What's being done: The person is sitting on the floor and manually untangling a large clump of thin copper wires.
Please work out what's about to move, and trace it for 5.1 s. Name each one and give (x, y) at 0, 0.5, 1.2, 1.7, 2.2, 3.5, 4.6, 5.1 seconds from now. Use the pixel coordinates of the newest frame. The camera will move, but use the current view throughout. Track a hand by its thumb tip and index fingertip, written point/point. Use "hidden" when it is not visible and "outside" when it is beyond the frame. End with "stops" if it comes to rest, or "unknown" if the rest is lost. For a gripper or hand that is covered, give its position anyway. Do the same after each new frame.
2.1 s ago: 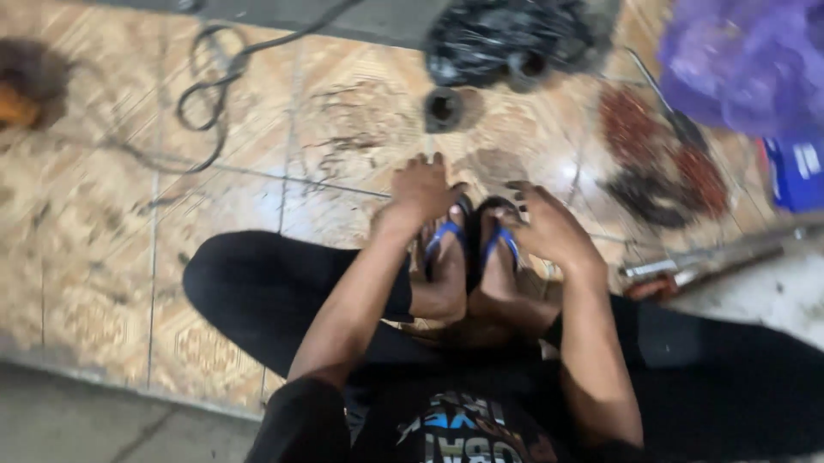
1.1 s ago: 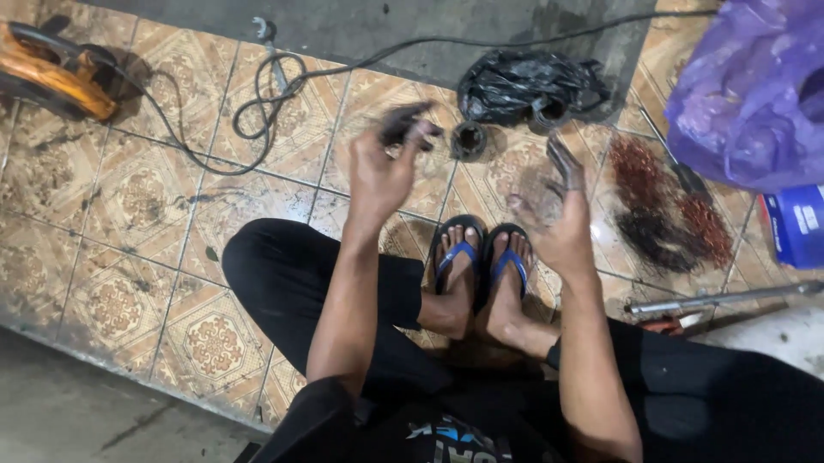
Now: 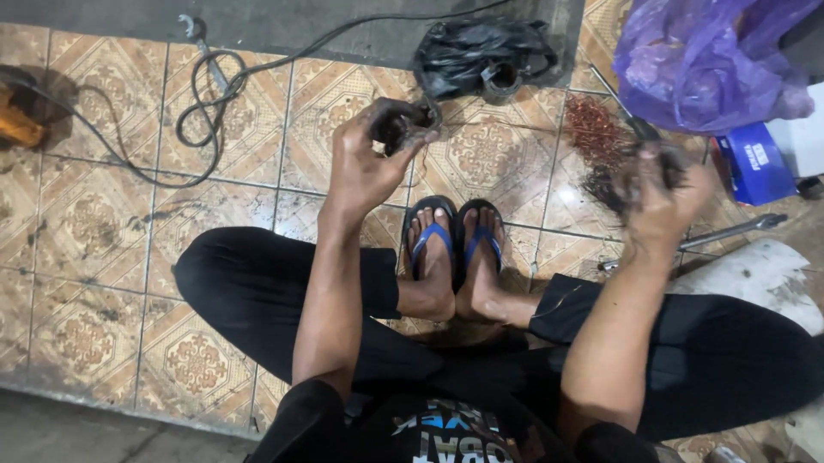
tangled thin copper wire: (483, 131) (384, 130) (388, 116) (442, 138) (451, 143) (519, 152) (512, 184) (549, 167)
left hand: (435, 137)/(418, 114) (401, 111)/(380, 101) (374, 91)/(370, 87) (447, 115)/(437, 102) (337, 75)/(326, 64) (429, 110)/(437, 113) (485, 194)/(497, 165) (450, 120)/(431, 80)
right hand: (643, 148)/(641, 159) (802, 168)/(806, 168) (723, 142)/(735, 147) (438, 170)/(447, 157) (490, 176)/(492, 185) (574, 145)/(576, 134) (537, 151)/(539, 155) (572, 151)/(581, 139)

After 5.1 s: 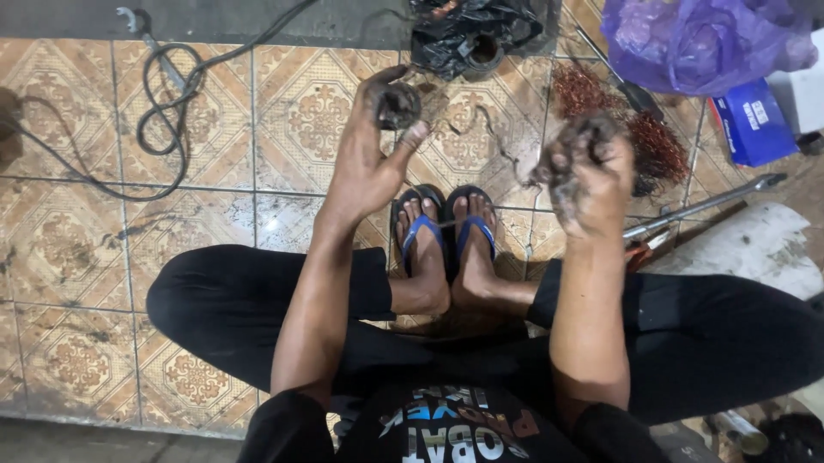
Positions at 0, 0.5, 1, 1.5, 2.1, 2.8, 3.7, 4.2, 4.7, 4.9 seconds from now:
tangled thin copper wire: (541, 167) (554, 156) (562, 171) (409, 141) (497, 128) (473, 139) (401, 131) (388, 143) (484, 163) (497, 170)
left hand: (426, 123)/(400, 76) (401, 114)/(393, 105) (430, 170)/(447, 150) (308, 92)/(288, 43) (430, 161)/(442, 133) (468, 179)/(465, 137) (329, 90)/(354, 149) (374, 88)/(398, 133) (462, 161)/(420, 191) (483, 162)/(456, 209)
right hand: (565, 144)/(574, 130) (604, 129)/(602, 121) (578, 127)/(572, 131) (662, 131)/(665, 114) (517, 130)/(517, 100) (511, 139)/(505, 125) (448, 196)/(467, 135) (514, 199)/(527, 178) (590, 133)/(605, 127) (627, 123)/(640, 124)

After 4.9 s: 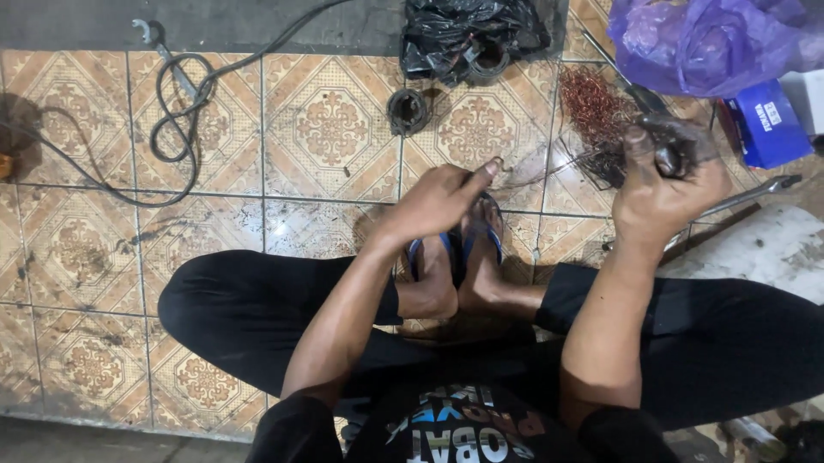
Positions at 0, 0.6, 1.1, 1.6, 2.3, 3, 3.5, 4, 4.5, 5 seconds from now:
tangled thin copper wire: (505, 177) (491, 141) (476, 143) (468, 150) (452, 133) (432, 138) (406, 140) (410, 140) (379, 154) (427, 176)
left hand: (491, 170)/(464, 216) (480, 135)/(471, 161) (471, 127)/(443, 110) (440, 124)/(426, 123) (448, 125)/(445, 111) (421, 115)/(442, 132) (388, 109)/(392, 108) (381, 107)/(400, 112) (338, 108)/(354, 158) (401, 84)/(433, 97)
right hand: (636, 131)/(649, 131) (611, 113)/(642, 92) (494, 161)/(494, 138) (509, 155)/(509, 135) (472, 147)/(465, 149) (439, 172)/(447, 148) (432, 173)/(427, 162) (441, 174)/(433, 170) (423, 196)/(414, 191) (489, 194)/(473, 192)

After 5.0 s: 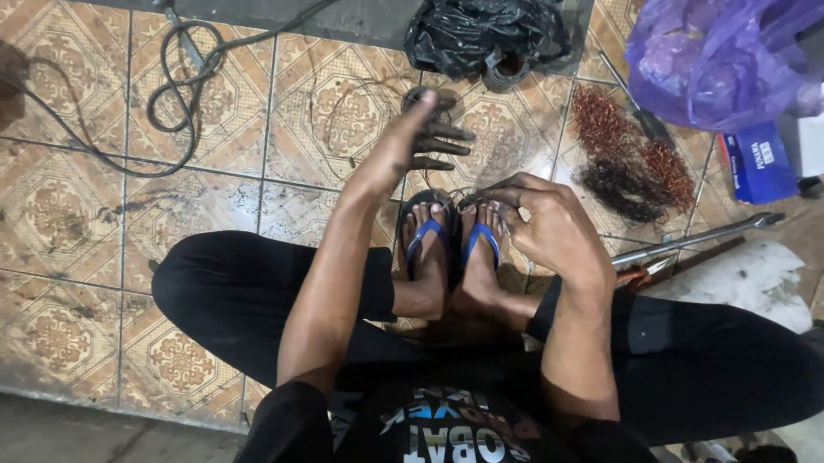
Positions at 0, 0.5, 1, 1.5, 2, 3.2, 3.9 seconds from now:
tangled thin copper wire: (444, 180) (486, 198) (495, 166) (507, 162) (516, 180) (517, 165) (372, 130)
left hand: (433, 84)/(457, 101) (490, 183)/(473, 209) (483, 191)/(466, 214) (504, 167)/(479, 223) (488, 131)/(419, 78) (519, 188)/(513, 160) (353, 120)/(389, 169)
right hand: (505, 205)/(488, 201) (509, 204)/(498, 197) (510, 160)/(522, 133) (507, 163)/(508, 156) (520, 159)/(513, 157) (516, 163)/(513, 164) (442, 199)/(436, 157)

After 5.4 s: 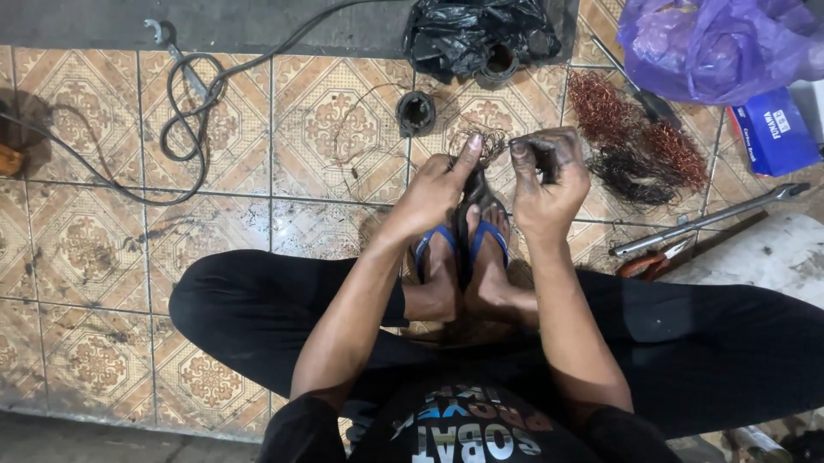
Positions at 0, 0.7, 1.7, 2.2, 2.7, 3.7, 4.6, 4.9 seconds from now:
tangled thin copper wire: (479, 148) (480, 154) (409, 129) (397, 129) (371, 108) (420, 192) (384, 202) (365, 199)
left hand: (471, 212)/(470, 145) (524, 173)/(495, 152) (377, 95)/(421, 121) (401, 107)/(417, 143) (387, 100)/(385, 144) (443, 215)/(415, 242) (416, 222)/(387, 243) (399, 214)/(370, 238)
right hand: (518, 140)/(522, 143) (512, 137)/(513, 146) (470, 167)/(471, 158) (443, 177)/(446, 174) (494, 176)/(492, 178) (480, 173)/(454, 157) (450, 164)/(440, 164) (441, 164)/(438, 151)

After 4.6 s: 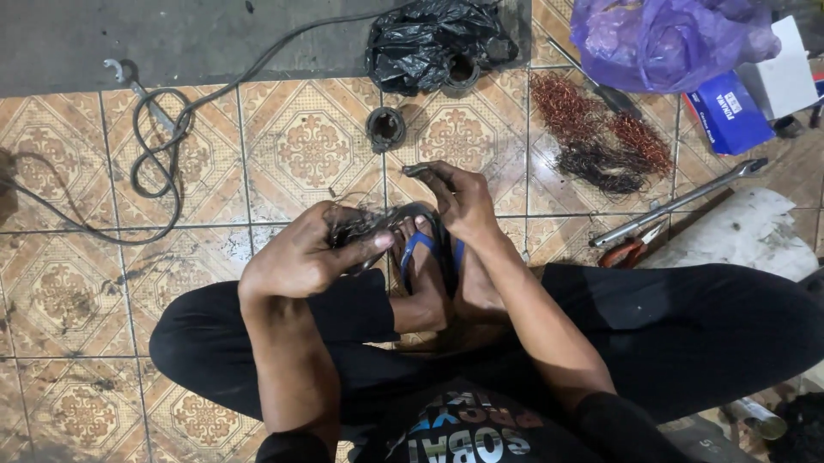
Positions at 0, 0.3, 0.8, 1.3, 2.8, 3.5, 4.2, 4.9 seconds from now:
tangled thin copper wire: (360, 223) (340, 222) (156, 281) (410, 162) (266, 137) (251, 140) (473, 178) (447, 155)
left hand: (392, 241)/(365, 265) (374, 236)/(348, 263) (307, 247)/(307, 270) (400, 194)/(404, 188) (244, 129)/(292, 152) (236, 131)/(284, 155) (481, 206)/(460, 229) (471, 160)/(470, 192)
right hand: (424, 178)/(413, 179) (414, 179)/(410, 166) (443, 163)/(440, 145) (486, 160)/(477, 130) (449, 191)/(458, 195) (467, 168)/(468, 173) (558, 121)/(550, 130) (529, 122)/(534, 126)

